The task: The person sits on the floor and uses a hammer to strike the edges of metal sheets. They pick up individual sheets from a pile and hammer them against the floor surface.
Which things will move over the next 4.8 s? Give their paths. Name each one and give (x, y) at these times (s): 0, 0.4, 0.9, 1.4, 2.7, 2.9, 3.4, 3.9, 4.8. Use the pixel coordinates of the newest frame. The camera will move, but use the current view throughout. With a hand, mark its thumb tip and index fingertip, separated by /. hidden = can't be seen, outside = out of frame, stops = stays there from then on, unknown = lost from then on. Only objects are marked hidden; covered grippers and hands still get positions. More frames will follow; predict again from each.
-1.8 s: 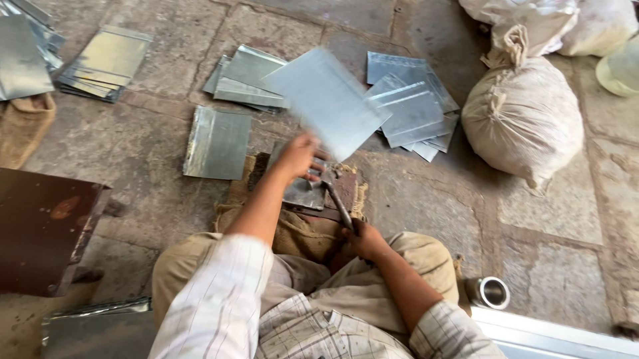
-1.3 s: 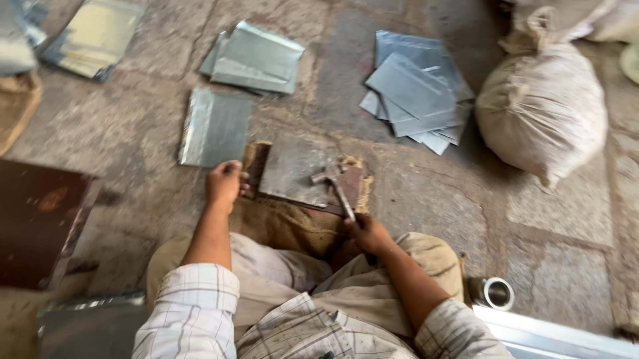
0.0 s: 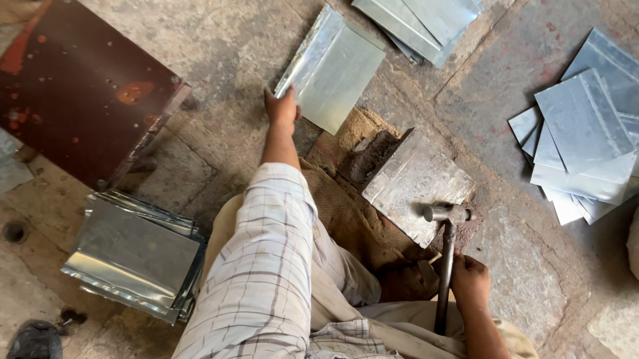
hammer: (448, 244) (449, 247) (444, 237) (435, 221) (467, 248) (458, 246) (461, 249) (464, 241) (464, 233)
stack of metal sheets: (330, 70) (334, 72) (334, 72) (302, 127) (303, 161) stops
silver metal sheet: hidden hidden hidden hidden (411, 138) (403, 173) (394, 205) (396, 190) (378, 170)
left hand: (292, 90)/(266, 90) (299, 97)/(278, 86) (298, 92)/(289, 82) (268, 136)/(266, 139) (413, 159)/(416, 156) (434, 153)/(445, 156) (504, 205)/(515, 171) (426, 161)/(419, 136) (353, 190)/(340, 185)
right hand: (457, 252)/(451, 262) (459, 251)/(451, 262) (455, 244)/(450, 252) (446, 233)/(442, 245) (448, 250)/(445, 265) (442, 246)/(441, 261) (444, 251)/(443, 265) (445, 242)/(442, 255) (447, 238)/(445, 245)

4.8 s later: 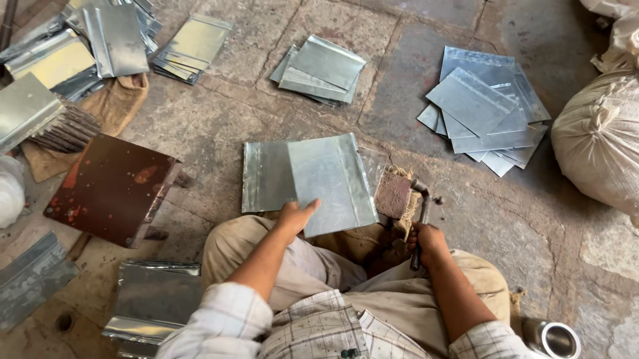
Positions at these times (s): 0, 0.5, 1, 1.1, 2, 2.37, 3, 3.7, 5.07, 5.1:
hammer: (423, 211) (505, 196) (386, 206) (387, 204) (527, 168) (387, 199) (383, 203) (386, 200) (397, 192) (404, 185)
silver metal sheet: (332, 184) (320, 166) (321, 163) (320, 165) (324, 163) (322, 164) (324, 165) (326, 167) stops
left hand: (317, 202)/(310, 206) (307, 179)/(301, 181) (313, 177)/(302, 179) (313, 177)/(302, 178) (315, 176)/(304, 177) (314, 177)/(304, 177) stops
right hand: (414, 222)/(415, 227) (454, 228)/(463, 223) (397, 236)/(404, 225) (398, 238)/(403, 225) (449, 193)/(451, 196) (398, 229)/(403, 222) (401, 217)/(405, 217) (399, 223)/(403, 221) (400, 227)/(406, 224) (408, 223)/(413, 222)

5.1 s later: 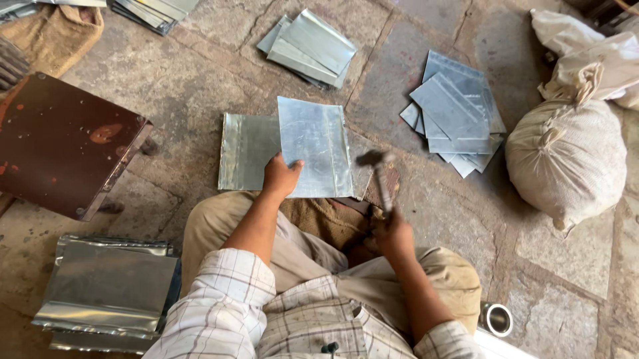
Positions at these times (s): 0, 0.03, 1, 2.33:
hammer: (382, 182) (391, 177) (596, 190) (579, 133)
right hand: (381, 217)/(386, 214) (389, 213)/(393, 213) (512, 182)/(516, 180) (498, 179)/(497, 184)

